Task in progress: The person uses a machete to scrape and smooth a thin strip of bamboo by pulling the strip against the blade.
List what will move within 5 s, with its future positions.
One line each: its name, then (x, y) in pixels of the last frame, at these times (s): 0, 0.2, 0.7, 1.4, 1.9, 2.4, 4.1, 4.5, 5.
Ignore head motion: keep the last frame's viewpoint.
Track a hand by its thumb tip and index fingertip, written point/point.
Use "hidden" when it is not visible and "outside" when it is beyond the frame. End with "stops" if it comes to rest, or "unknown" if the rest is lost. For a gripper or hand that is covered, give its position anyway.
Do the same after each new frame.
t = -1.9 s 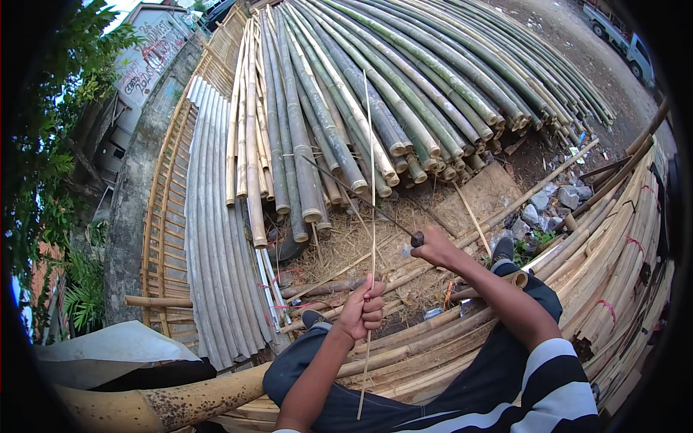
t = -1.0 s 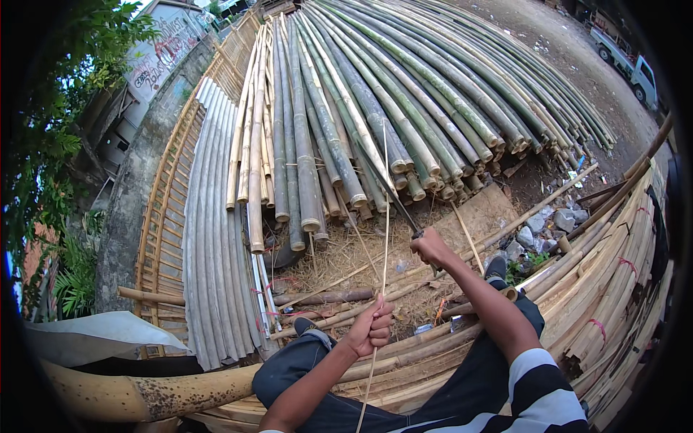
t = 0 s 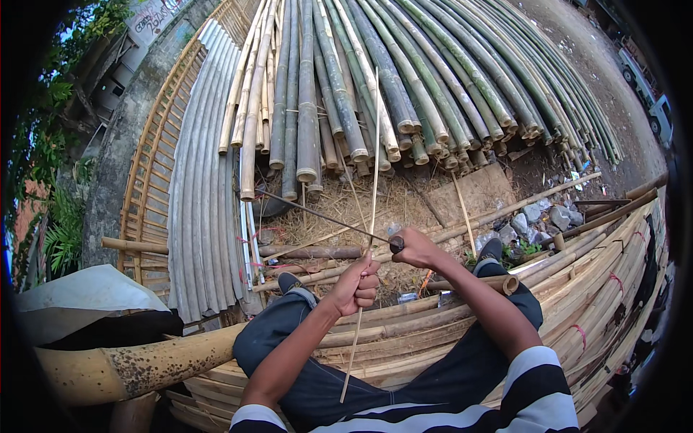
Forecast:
thin bamboo strip: (371, 233) (374, 244) (418, 212) (370, 231) (377, 236) (379, 237) (379, 225) (348, 293) (365, 336)
machete: (341, 224) (414, 188) (330, 251) (377, 186) (346, 215) (372, 191) (395, 191) (329, 255) (366, 292)
left hand: (366, 249)/(362, 273) (366, 250)/(361, 272) (387, 261)/(379, 287) (363, 241)/(361, 264) (368, 251)/(362, 273) (368, 251)/(361, 272) (371, 253)/(376, 264) (334, 351)/(344, 361) (361, 369)/(364, 382)
right hand: (398, 253)/(407, 250) (423, 233)/(427, 239) (383, 268)/(395, 262) (405, 236)/(414, 238) (402, 244)/(406, 243) (411, 239)/(415, 240) (414, 225)/(420, 225) (387, 285)/(392, 276) (404, 316)/(411, 313)

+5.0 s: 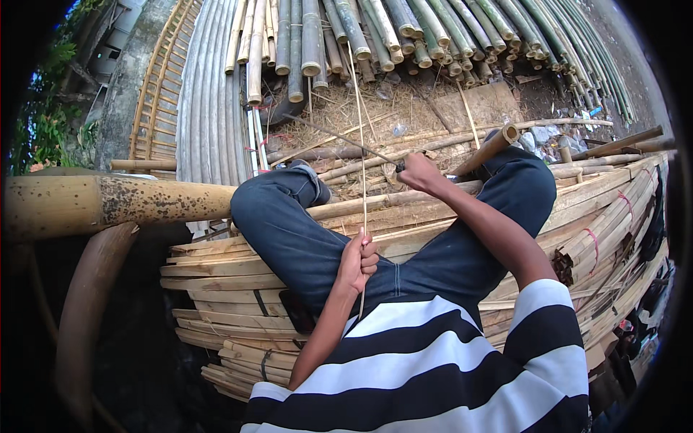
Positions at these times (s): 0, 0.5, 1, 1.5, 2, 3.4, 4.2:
thin bamboo strip: (364, 184) (366, 176) (369, 161) (372, 159) (377, 161) (358, 153) (336, 155)
machete: (366, 149) (354, 146) (384, 99) (381, 104) (382, 103) (312, 183) (325, 152)
left hand: (360, 226)/(364, 241) (362, 223)/(366, 238) (358, 218)/(362, 235) (363, 217)/(366, 234) (362, 216)/(367, 233) (353, 205)/(355, 223) (339, 195)/(338, 212)
right hand: (405, 175)/(413, 175) (407, 177)/(415, 177) (421, 150)/(427, 154) (416, 146)/(422, 147) (417, 143)/(422, 145) (383, 181)/(387, 176) (390, 158)/(391, 151)

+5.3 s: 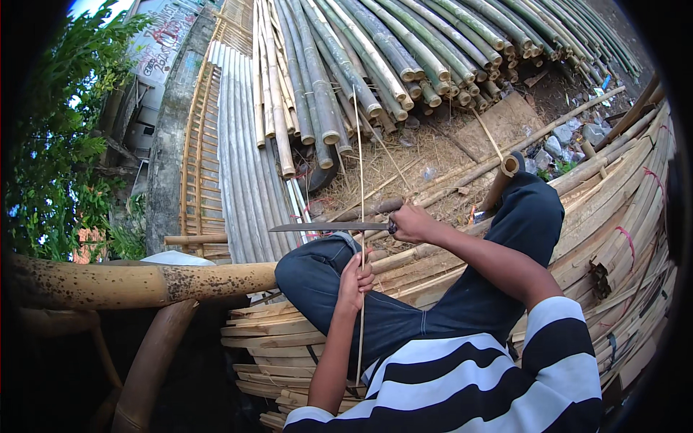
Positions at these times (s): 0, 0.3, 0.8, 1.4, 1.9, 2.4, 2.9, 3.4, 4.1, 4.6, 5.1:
thin bamboo strip: (363, 236) (360, 237) (362, 244) (392, 248) (400, 236) (391, 243) (385, 243) (379, 261) (385, 252) (374, 232) (372, 228)
machete: (344, 226) (349, 236) (348, 226) (367, 219) (389, 199) (364, 248) (393, 148) (361, 212) (388, 187) (399, 151) (339, 222)
left hand: (360, 255)/(372, 256) (362, 259)/(371, 262) (362, 263)/(369, 253) (393, 248)/(400, 250) (407, 251)/(411, 258) (394, 261)/(400, 272) (385, 271)/(398, 268) (377, 261)/(387, 264) (383, 262)/(393, 267) (374, 266)/(379, 275) (377, 258)/(382, 269)
right hand: (400, 229)/(403, 223) (402, 236)/(405, 230) (405, 234)/(407, 227) (416, 232)/(419, 224) (434, 229)/(438, 226) (414, 250)/(418, 242) (424, 194)/(432, 197) (412, 232)/(418, 224) (418, 214)/(426, 210) (417, 191)/(425, 192) (392, 228)/(398, 224)

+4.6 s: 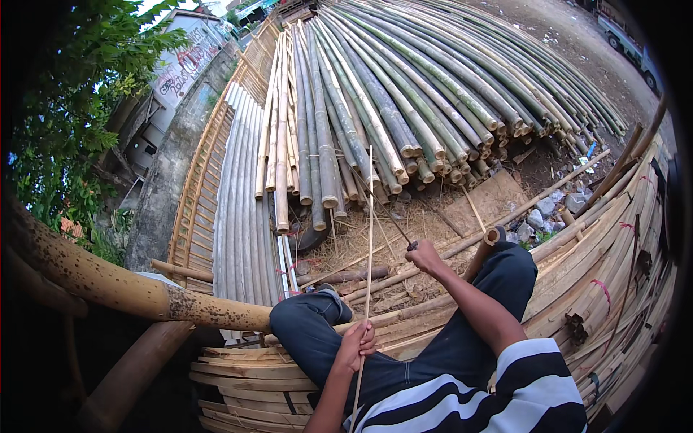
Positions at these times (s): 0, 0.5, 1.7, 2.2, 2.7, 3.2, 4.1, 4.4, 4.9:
thin bamboo strip: (368, 290) (367, 286) (366, 290) (366, 298) (362, 291) (364, 298) (367, 294) (368, 305) (367, 301)
machete: (395, 222) (335, 279) (329, 294) (343, 282) (417, 212) (362, 242) (359, 251) (357, 258) (342, 274)
left hand: (365, 320)/(369, 328) (369, 313)/(373, 323) (367, 316)/(371, 324) (366, 320)/(370, 328) (358, 322)/(372, 323) (357, 317)/(366, 321) (364, 307)/(371, 314) (365, 318)/(372, 325) (367, 318)/(373, 324)
right hand: (407, 258)/(414, 260) (383, 289)/(388, 286) (386, 299)/(388, 294) (388, 299)/(394, 295) (415, 253)/(419, 255) (391, 278)/(397, 278) (395, 286)/(403, 287) (397, 283)/(401, 281) (393, 288)/(398, 285)

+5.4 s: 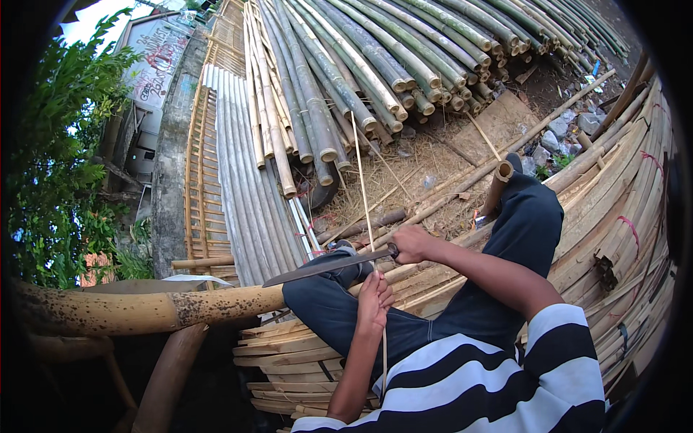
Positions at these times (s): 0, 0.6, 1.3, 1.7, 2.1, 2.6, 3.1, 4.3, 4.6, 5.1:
thin bamboo strip: (374, 254) (379, 256) (397, 263) (386, 258) (397, 265) (364, 273) (369, 258) (371, 249) (380, 263) (367, 252)
machete: (341, 263) (346, 234) (390, 187) (349, 229) (411, 163) (407, 167) (344, 237) (359, 212) (358, 210) (353, 213)
left hand: (375, 270)/(383, 278) (383, 277)/(390, 284) (395, 286)/(402, 296) (385, 278)/(390, 291) (393, 301)/(396, 314) (365, 289)/(374, 298) (369, 278)/(371, 290) (371, 278)/(375, 291) (383, 289)/(389, 303) (368, 274)/(374, 285)
right hand: (404, 247)/(408, 242) (407, 234)/(411, 231) (421, 207)/(427, 209) (407, 240)/(411, 235) (435, 193)/(438, 193) (431, 201)/(437, 200) (399, 250)/(400, 245) (408, 228)/(412, 227) (408, 227)/(413, 226) (400, 235)/(404, 231)

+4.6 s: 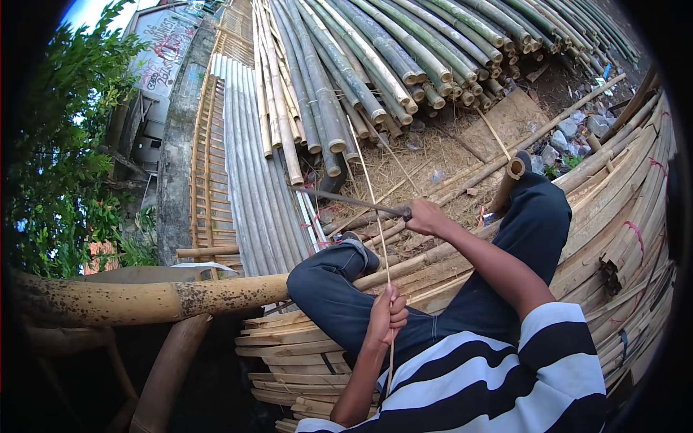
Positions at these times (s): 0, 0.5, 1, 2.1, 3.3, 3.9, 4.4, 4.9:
thin bamboo strip: (386, 258) (373, 246) (406, 255) (367, 238) (387, 246) (390, 244) (392, 248) (390, 251)
machete: (365, 204) (360, 206) (413, 151) (337, 255) (504, 127) (509, 157) (511, 153) (519, 147)
left hand: (388, 284)/(394, 298) (373, 268)/(379, 280) (400, 299)/(403, 312) (372, 272)/(377, 286) (391, 284)/(393, 293) stops
right hand: (415, 222)/(420, 221) (407, 230)/(411, 226) (438, 188)/(442, 190) (395, 246)/(396, 237) (528, 185)/(537, 184) (529, 198)/(538, 198) (531, 188)/(539, 192) (532, 185)/(538, 186)

